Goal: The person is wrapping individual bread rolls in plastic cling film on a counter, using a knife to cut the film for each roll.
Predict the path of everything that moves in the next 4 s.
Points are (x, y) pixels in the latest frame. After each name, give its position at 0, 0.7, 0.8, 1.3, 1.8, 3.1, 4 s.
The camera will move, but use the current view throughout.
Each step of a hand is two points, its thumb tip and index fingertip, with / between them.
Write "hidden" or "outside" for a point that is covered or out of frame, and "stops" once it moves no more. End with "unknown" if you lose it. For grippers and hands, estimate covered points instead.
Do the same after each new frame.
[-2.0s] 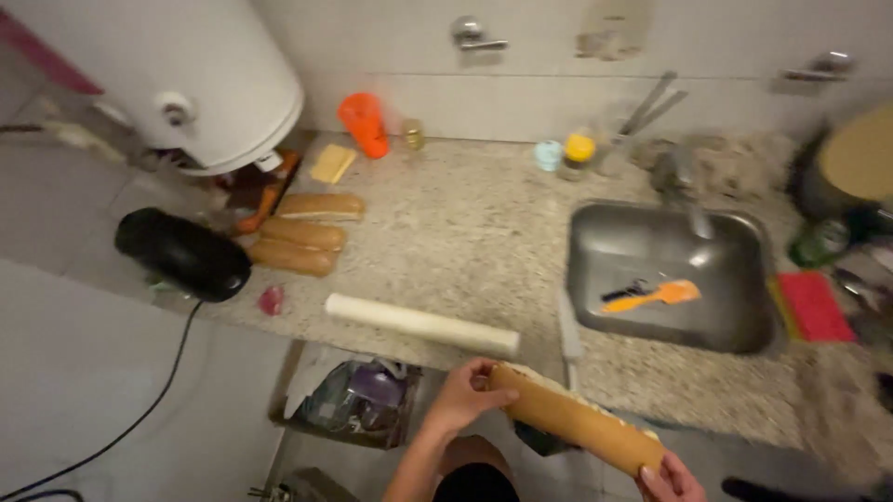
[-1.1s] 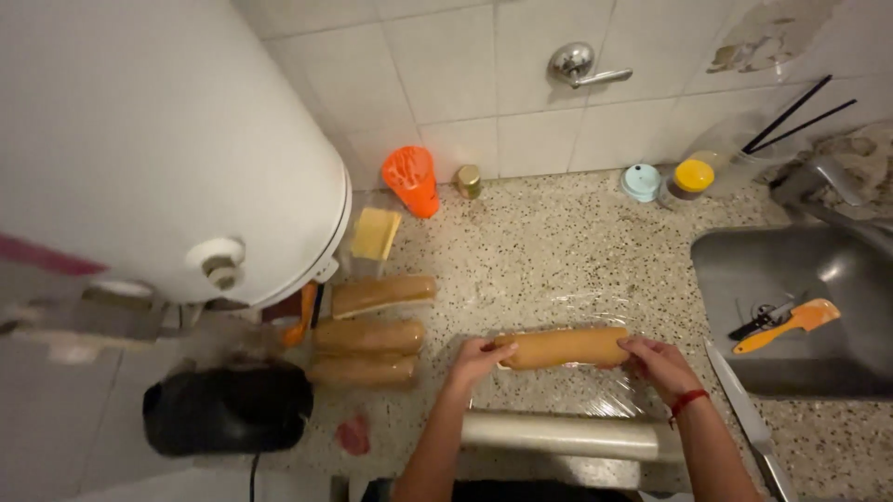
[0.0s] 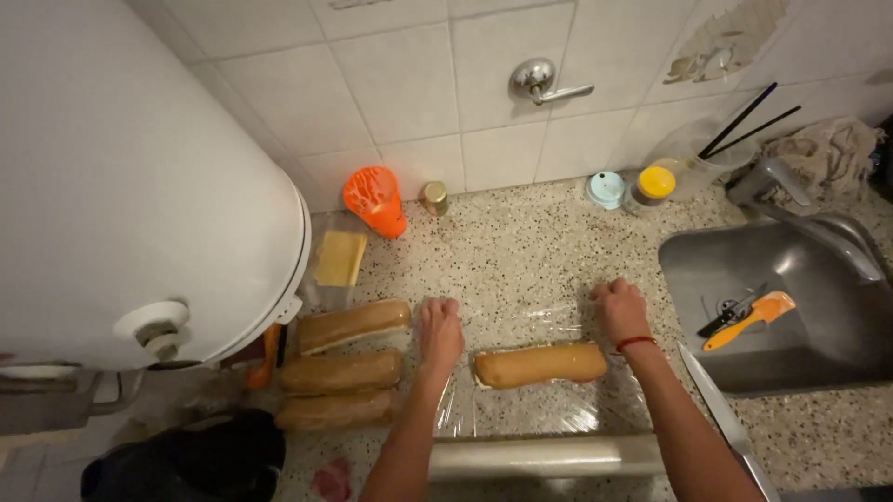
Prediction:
long filled bread roll: (540, 365) (540, 365) (540, 365) (540, 365) (540, 365) (542, 369) (548, 388)
left hand: (457, 326)/(454, 312) (460, 329)/(460, 322) (463, 329)/(460, 326) (461, 330)/(464, 328) (458, 369)/(459, 367) (530, 354)/(519, 339) (528, 411)/(525, 378)
right hand: (597, 307)/(595, 298) (585, 305)/(581, 299) (583, 304)/(579, 296) (564, 334)/(560, 325) (625, 368)/(626, 365) (551, 353)/(565, 327) (572, 410)/(566, 371)

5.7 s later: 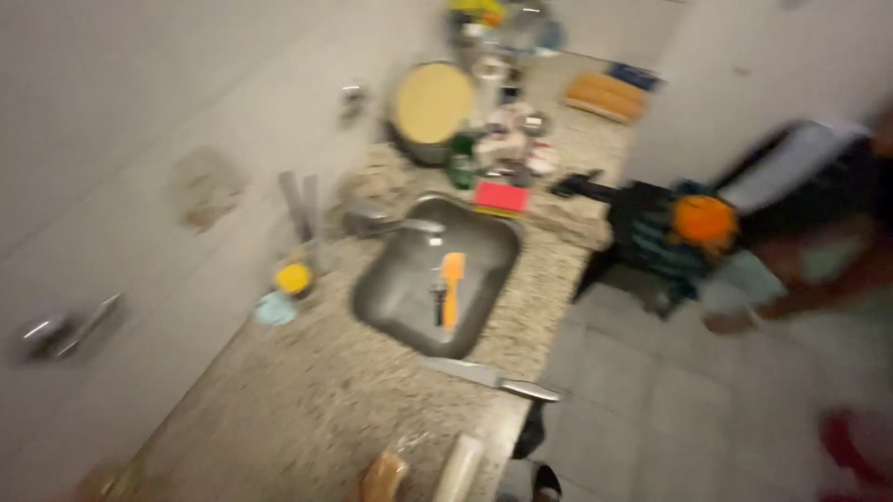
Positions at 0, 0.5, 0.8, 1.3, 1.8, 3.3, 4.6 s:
roll of cling film: (458, 470) (458, 470) (458, 470) (458, 470) outside outside outside
steel kitchen knife: (491, 378) (491, 378) (491, 378) (494, 370) (443, 478) (474, 393) (474, 379)

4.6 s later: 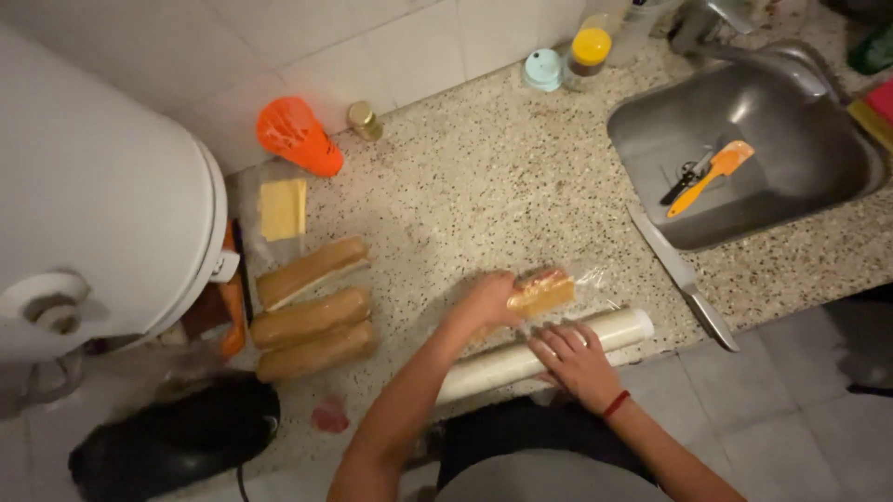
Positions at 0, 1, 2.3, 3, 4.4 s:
long filled bread roll: (522, 298) (499, 218) (492, 221) (500, 231) (499, 248)
left hand: (523, 325)/(512, 291) (509, 229)/(505, 204) (444, 226)/(426, 220) (452, 226)/(443, 233) (479, 278)/(455, 241)
right hand: (533, 373)/(531, 337) (513, 266)/(512, 226) (549, 217)/(551, 200) (535, 201)/(544, 190) (532, 266)/(519, 225)

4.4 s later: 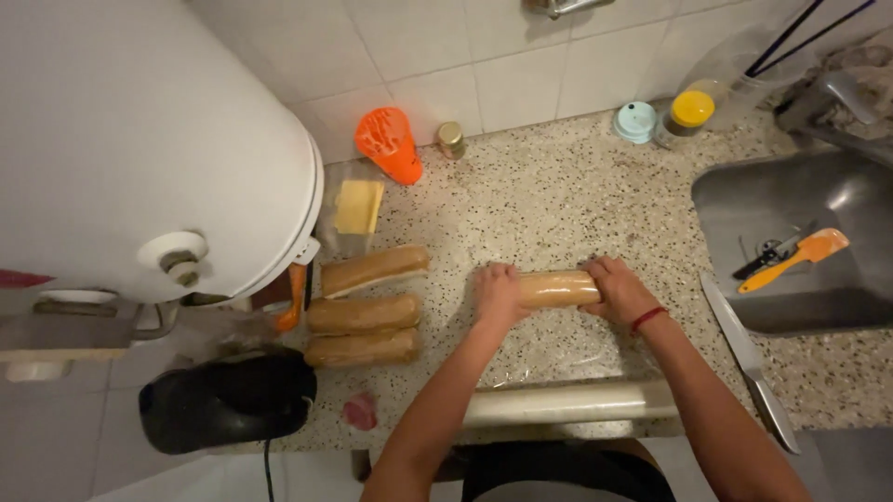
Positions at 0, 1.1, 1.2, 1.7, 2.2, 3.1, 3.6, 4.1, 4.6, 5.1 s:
long filled bread roll: (553, 289) (368, 277) (365, 277) (367, 296) (373, 291) hidden hidden (357, 299) stops
roll of cling film: (572, 404) (572, 404) (572, 404) (572, 404) (572, 404) (659, 424) (574, 396) (568, 410) (572, 434) (566, 431)
left hand: (528, 314)/(511, 273) (342, 303)/(353, 262) (341, 303)/(349, 262) (340, 316)/(349, 276) (350, 317)/(357, 272) (762, 422)/(809, 400) (511, 390)/(504, 395) (451, 404)/(444, 400) (480, 420)/(458, 404) (470, 418)/(466, 399)
right hand: (584, 313)/(578, 270) (492, 323)/(486, 284) (461, 307)/(458, 267) (404, 290)/(385, 254) (425, 286)/(410, 256) (761, 471)/(766, 439) (735, 435)/(732, 418) (683, 378)/(686, 371) (666, 403)/(673, 387) (673, 397)/(678, 380)

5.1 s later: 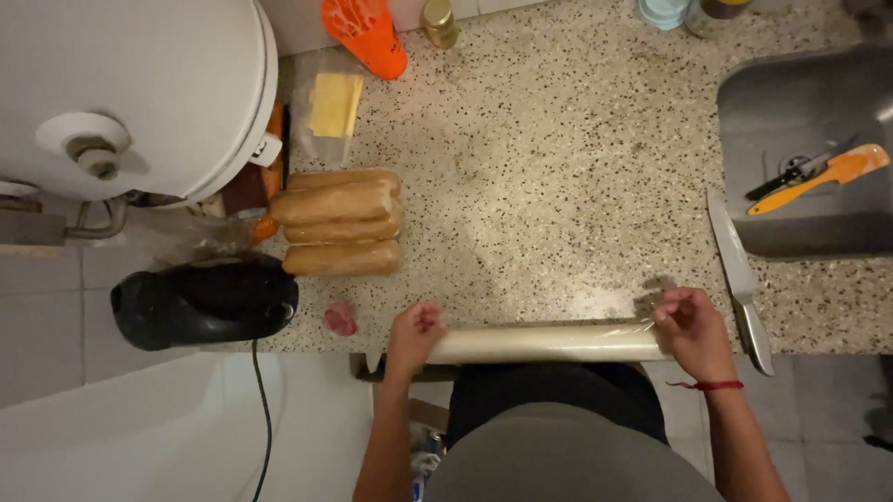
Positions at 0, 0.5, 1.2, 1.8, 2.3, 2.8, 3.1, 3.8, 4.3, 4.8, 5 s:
roll of cling film: (544, 343) (544, 335) (549, 288) (551, 295) (551, 291) (552, 291) (550, 288) (546, 223) (551, 220) (559, 231) (564, 248)
left hand: (445, 327)/(442, 310) (443, 300)/(446, 300) (455, 226)/(453, 234) (468, 267)/(471, 268) (469, 252)/(460, 262) (452, 270)/(455, 270) (444, 268)/(448, 264) (444, 188)/(441, 180) (450, 163)/(448, 154) (520, 194)/(547, 184) (519, 191)/(551, 179)
right hand: (654, 316)/(662, 299) (641, 293)/(648, 280) (652, 232)/(658, 221) (654, 241)/(666, 228) (651, 235)/(664, 224) (656, 235)/(669, 223) (654, 234)/(667, 221) (640, 157)/(649, 148) (653, 139)/(656, 133) (504, 250)/(508, 211) (502, 273)/(506, 229)

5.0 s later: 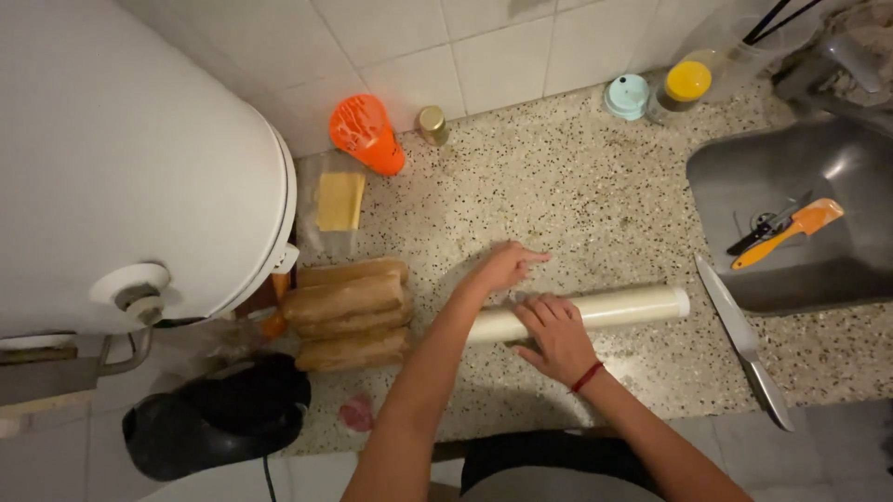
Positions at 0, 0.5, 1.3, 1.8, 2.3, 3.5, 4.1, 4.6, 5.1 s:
roll of cling film: (565, 315) (570, 370) (566, 391) (584, 368) stops
left hand: (520, 272)/(549, 259) (523, 276)/(548, 261) (535, 277)/(555, 267) (555, 302)/(558, 293) (890, 362)/outside outside outside outside (819, 440)/(793, 423)
right hand: (514, 352)/(513, 309) (525, 408)/(519, 368) (537, 428)/(534, 390) (607, 436)/(608, 397) outside outside outside unknown

